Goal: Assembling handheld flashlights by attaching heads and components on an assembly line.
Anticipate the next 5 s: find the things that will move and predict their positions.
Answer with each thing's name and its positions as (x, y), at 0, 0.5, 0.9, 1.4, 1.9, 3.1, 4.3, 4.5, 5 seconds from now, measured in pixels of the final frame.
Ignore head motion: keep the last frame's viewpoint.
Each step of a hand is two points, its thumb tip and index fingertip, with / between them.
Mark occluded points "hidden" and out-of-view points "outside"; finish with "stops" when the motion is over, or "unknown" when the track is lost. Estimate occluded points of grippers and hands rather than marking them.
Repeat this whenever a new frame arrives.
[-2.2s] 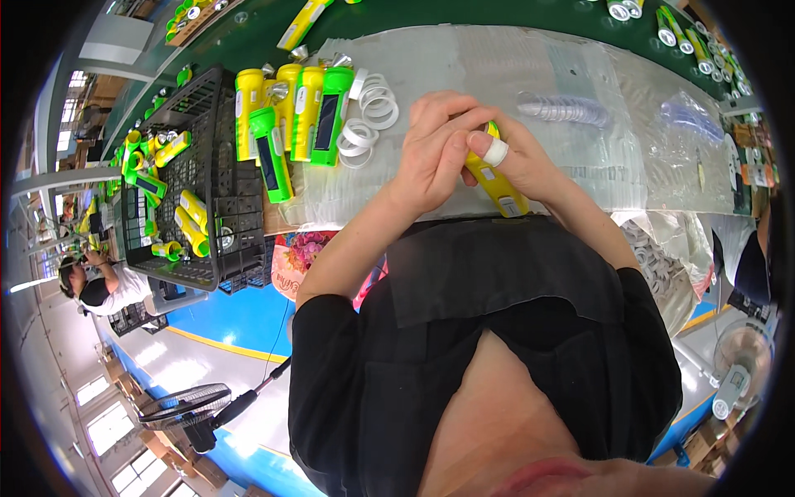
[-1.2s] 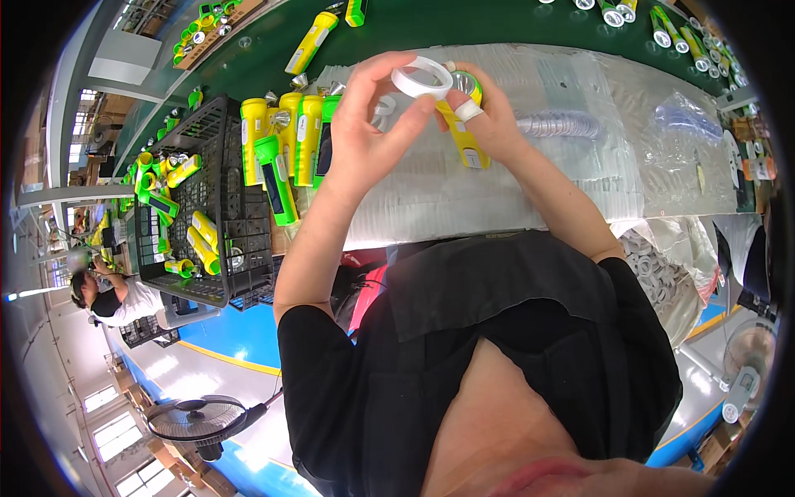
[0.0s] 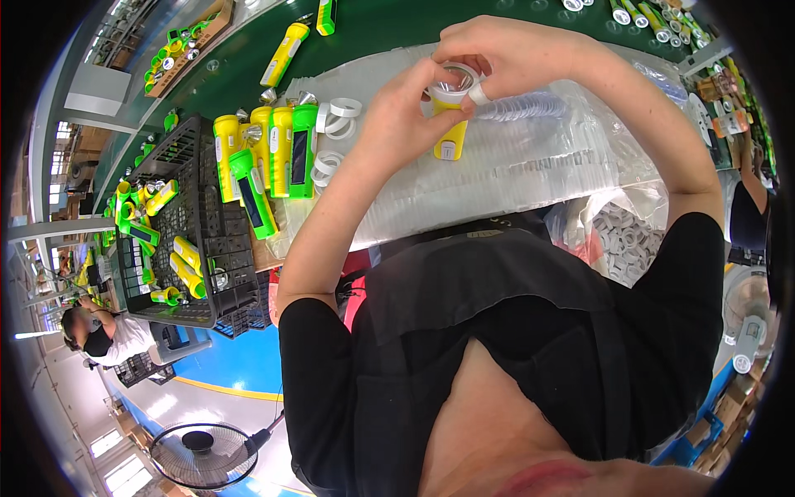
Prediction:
yellow and green flashlight: (451, 122) (450, 125) (457, 123) (455, 127) (456, 120) outside hidden hidden hidden
green and yellow flashlight: (327, 15) (327, 15) (327, 15) (327, 15) (327, 15) (440, 38) (511, 173) (539, 170) (499, 162)
white plastic ring: (452, 83) (450, 78) (459, 75) (457, 74) (471, 82) outside hidden hidden hidden
left hand: (470, 110)/(452, 79) (471, 106)/(451, 77) (474, 99)/(453, 71) (474, 100)/(452, 75) (477, 123)/(453, 48) (436, 52)/(404, 19) (480, 100)/(479, 79) (488, 119)/(479, 89) (470, 119)/(479, 92)
right hand: (477, 94)/(450, 68) (453, 101)/(470, 59) (457, 95)/(470, 57) (453, 90)/(469, 62) (471, 96)/(474, 60) (446, 1)/(432, 21) (517, 114)/(489, 107) (546, 122)/(521, 111) (485, 114)/(463, 110)

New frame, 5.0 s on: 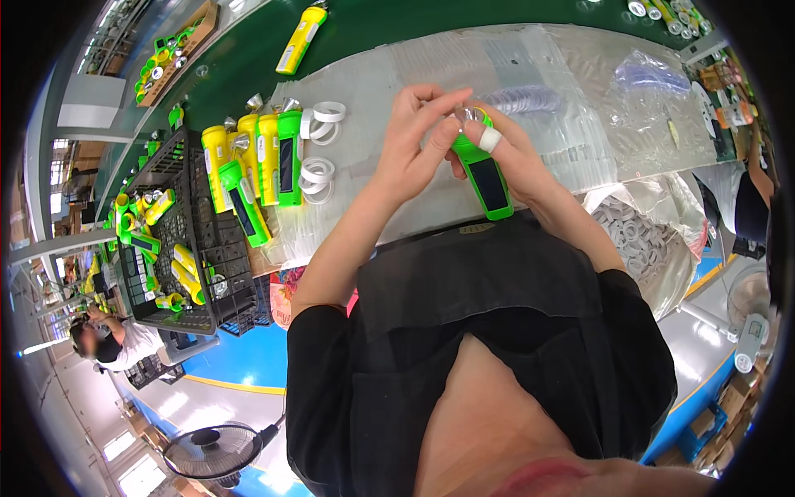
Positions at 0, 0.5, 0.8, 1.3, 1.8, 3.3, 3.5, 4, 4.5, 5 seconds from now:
green and yellow flashlight: (483, 168) (412, 148) (410, 114) (412, 118) (422, 119) (434, 126) (430, 127) (413, 188) (406, 7) outside
yellow and green flashlight: (302, 39) (302, 39) (302, 39) (302, 39) (302, 39) (302, 39) (302, 39) (302, 39) (302, 39) (368, 18)
white plastic ring: hidden hidden hidden (379, 79) (408, 78) (433, 80) (426, 79) (377, 152) (404, 7) outside
left hand: (452, 123)/(461, 92) (383, 112)/(383, 84) (347, 114)/(337, 87) (398, 105)/(383, 79) (417, 116)/(409, 79) (452, 104)/(433, 79) (446, 109)/(424, 82) (430, 162)/(418, 104) (379, 28)/outside (376, 27)/(358, 21)
right hand: (467, 118)/(446, 111) (401, 103)/(382, 97) (400, 81)/(382, 68) (401, 92)/(382, 70) (430, 90)/(416, 52) (429, 95)/(454, 55) (433, 110)/(427, 46) (428, 225)/(420, 201) (410, 11)/outside outside

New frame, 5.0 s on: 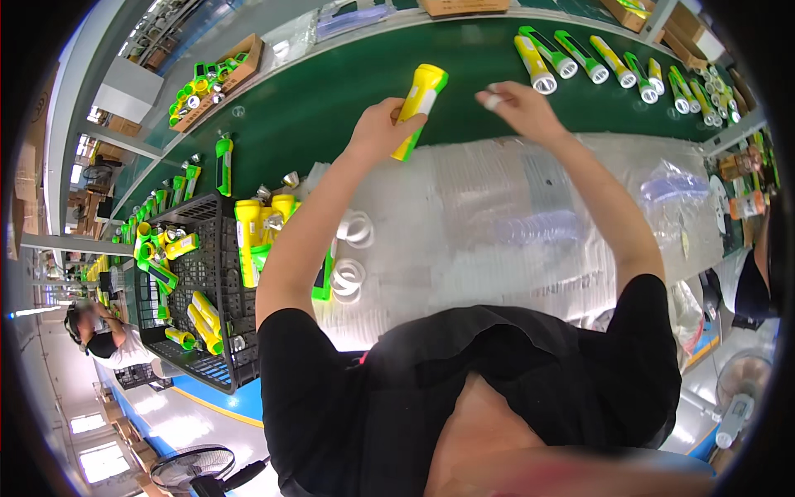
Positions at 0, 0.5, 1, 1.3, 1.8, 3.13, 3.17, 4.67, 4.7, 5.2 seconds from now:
yellow and green flashlight: (417, 111) (471, 309) (481, 348) (520, 319) (503, 326) (445, 285) (446, 286) (473, 306) (473, 300) (469, 309)
white plastic ring: hidden hidden hidden hidden hidden (421, 289) (422, 290) (486, 259) (487, 247) (480, 275)
left hand: (424, 122)/(406, 108) (441, 209)/(458, 183) (492, 352)/(526, 274) (505, 231)/(497, 191) (484, 278)/(498, 249) (435, 247)/(432, 226) (437, 248)/(432, 228) (499, 248)/(485, 219) stops
right hand: (485, 96)/(493, 88) (485, 280)/(446, 251) (462, 296)/(450, 264) (541, 263)/(519, 240) (503, 273)/(483, 255) (438, 232)/(427, 205) (439, 232)/(428, 206) (494, 240)/(502, 202) (499, 229)/(508, 194) (475, 233)/(494, 194)

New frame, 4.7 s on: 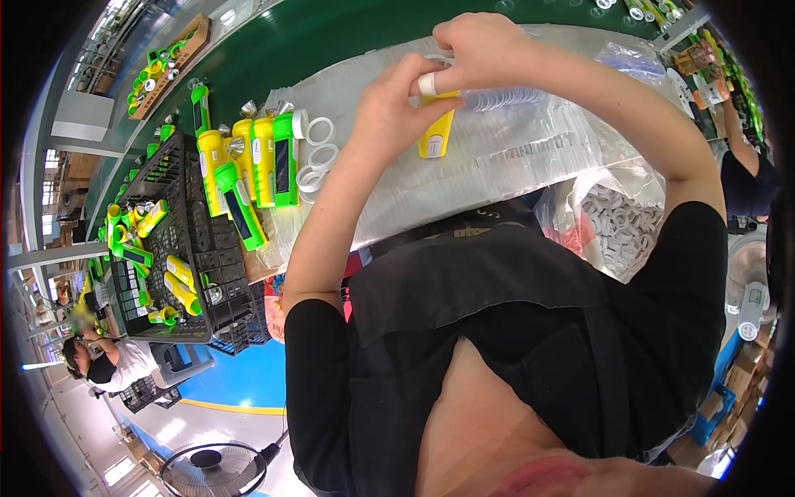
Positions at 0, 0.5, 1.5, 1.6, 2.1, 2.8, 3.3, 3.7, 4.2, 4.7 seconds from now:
yellow and green flashlight: (437, 119) (433, 117) (376, 18) outside outside hidden hidden hidden hidden hidden
green and yellow flashlight: (240, 206) (240, 206) (240, 206) (240, 206) (260, 153) (463, 166) (496, 156) (508, 154) (434, 160) (406, 102)
white plastic ring: (437, 70) (433, 76) outside outside outside hidden hidden hidden hidden hidden
white plastic ring: (299, 123) (299, 123) (299, 123) (299, 123) (299, 123) (299, 123) (299, 123) (299, 123) (299, 123) (329, 103)
left hand: (457, 98)/(435, 70) (454, 103)/(432, 73) (336, 88)/(304, 59) (275, 136)/(241, 119) (286, 175)/(247, 163) (433, 86)/(450, 88) (470, 99)/(468, 76) (464, 105)/(456, 77) (400, 128)/(416, 106) (310, 123)/(295, 101)
right hand: (453, 85)/(454, 58) (428, 85)/(440, 53) outside outside (348, 85)/(340, 82) (447, 138)/(425, 133) (498, 104)/(475, 98) (504, 105)/(480, 103) (407, 125)/(390, 125) (396, 80)/(382, 68)

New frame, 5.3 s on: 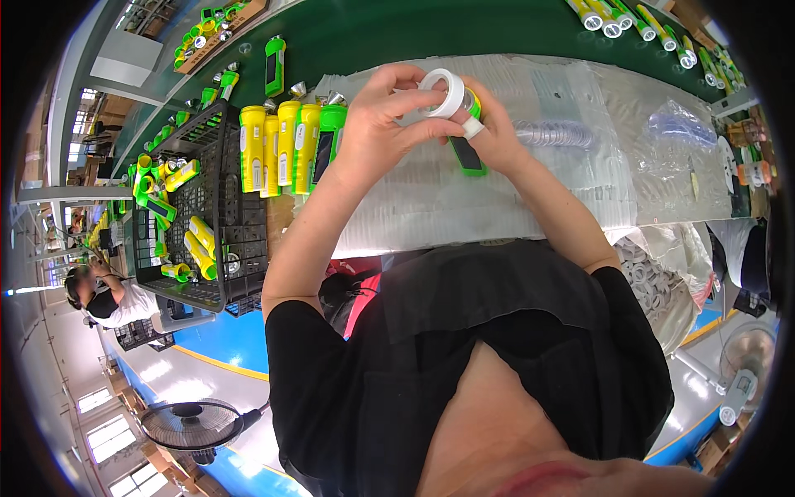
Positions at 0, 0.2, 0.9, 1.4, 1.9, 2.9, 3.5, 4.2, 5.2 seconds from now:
green and yellow flashlight: (463, 137) (468, 138) (487, 142) (491, 147) (490, 147) (501, 136) outside outside hidden
green and yellow flashlight: (275, 66) (275, 66) (275, 66) (275, 66) (275, 66) (275, 66) (275, 66) (437, 43) (539, 208)
white plastic ring: (440, 94) (442, 96) (494, 102) (500, 101) (500, 100) (534, 121) outside (574, 9) hidden
left hand: (451, 128)/(444, 97) (455, 132)/(448, 96) (500, 133)/(489, 99) (507, 121)/(490, 89) (512, 121)/(494, 89) (503, 195)/(506, 104) (368, 35)/(337, 8) (438, 70)/(420, 26) (525, 144)/(528, 114)
right hand: (448, 109)/(438, 85) (455, 102)/(447, 72) (514, 117)/(494, 85) (494, 102)/(510, 69) (489, 109)/(509, 71) (521, 134)/(517, 83) outside (472, 37)/(470, 39) (546, 150)/(527, 135)

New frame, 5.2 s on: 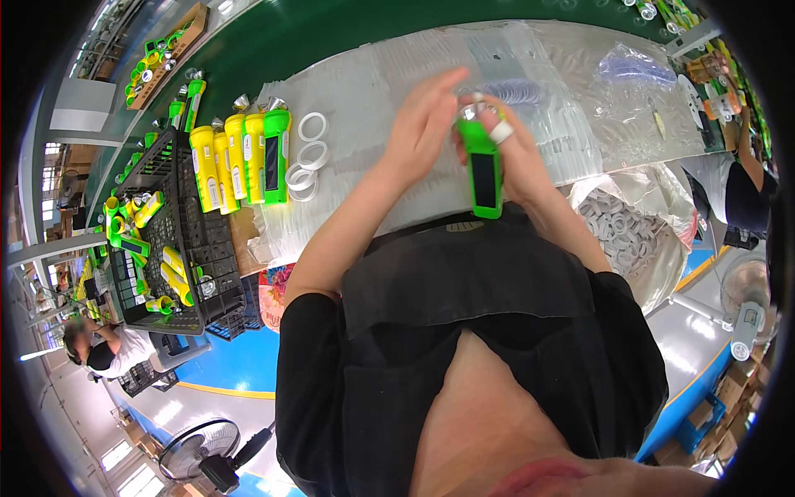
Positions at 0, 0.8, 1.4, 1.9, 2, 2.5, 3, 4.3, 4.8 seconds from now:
green and yellow flashlight: (482, 165) (429, 166) (390, 102) (399, 103) (399, 103) (408, 104) (412, 109) (419, 110) (418, 69)
white plastic ring: (312, 125) (312, 125) (318, 116) (358, 60) (363, 71) (402, 65) (412, 66) (421, 59) (450, 45)
left hand: (464, 109)/(463, 79) (397, 138)/(411, 107) (332, 125)/(321, 112) (376, 88)/(364, 63) (384, 100)/(371, 70) (415, 111)/(397, 69) (436, 95)/(409, 69) (441, 88)/(418, 56) (448, 112)/(428, 61)
right hand: (486, 109)/(466, 100) (401, 131)/(386, 127) (377, 75)/(366, 62) (377, 83)/(366, 64) (379, 79)/(368, 61) (425, 79)/(399, 41) (435, 82)/(425, 56) (429, 74)/(426, 45) (442, 40)/(423, 26)

